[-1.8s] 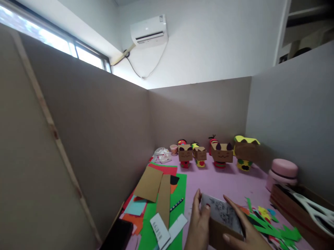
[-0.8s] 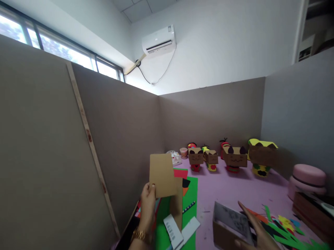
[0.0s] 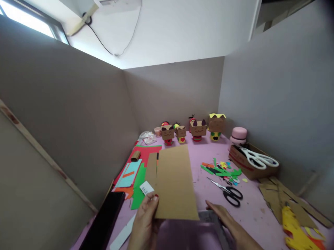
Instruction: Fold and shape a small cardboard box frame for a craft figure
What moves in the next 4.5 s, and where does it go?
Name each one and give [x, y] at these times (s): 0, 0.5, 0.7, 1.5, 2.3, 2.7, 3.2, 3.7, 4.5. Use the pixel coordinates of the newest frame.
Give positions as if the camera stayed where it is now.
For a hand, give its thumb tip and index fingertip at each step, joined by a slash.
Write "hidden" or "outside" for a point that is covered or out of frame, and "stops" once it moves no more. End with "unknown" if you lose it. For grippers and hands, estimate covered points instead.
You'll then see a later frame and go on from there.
small cardboard box frame: [201, 232] outside outside hidden hidden hidden hidden [204, 216] [209, 208]
rectangular cardboard sheet with green and white printed back: [175, 183] [203, 216] [205, 222] [204, 221] [201, 217] [202, 218] [216, 221] [235, 226] [217, 249]
left hand: [160, 196]/[158, 193] [187, 224]/[184, 235] [188, 227]/[182, 249] [186, 227]/[186, 235] [185, 225]/[187, 215] [186, 225]/[188, 216] unknown
right hand: outside/[206, 204] [220, 222]/[224, 238] [219, 221]/[229, 240] [218, 226]/[220, 240] [218, 222]/[207, 212] [219, 222]/[209, 214] unknown

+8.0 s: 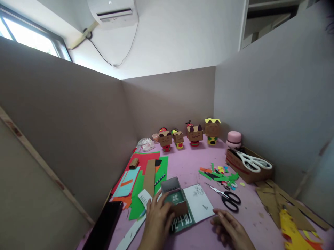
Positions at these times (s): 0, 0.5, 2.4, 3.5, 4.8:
small cardboard box frame: [174, 197] [177, 209] outside outside outside
rectangular cardboard sheet with green and white printed back: [189, 208] [189, 207] hidden outside outside
left hand: [169, 213]/[174, 207] [172, 227]/[175, 210] outside outside/[179, 241] outside/[207, 232]

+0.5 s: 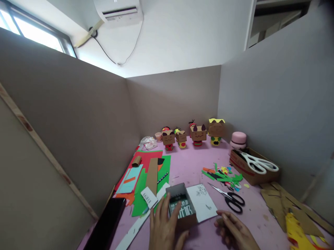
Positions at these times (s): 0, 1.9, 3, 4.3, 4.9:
small cardboard box frame: [181, 206] outside outside outside outside
rectangular cardboard sheet with green and white printed back: [192, 206] hidden outside stops
left hand: [175, 224]/[178, 207] outside outside/[182, 237] outside/[211, 231] unknown

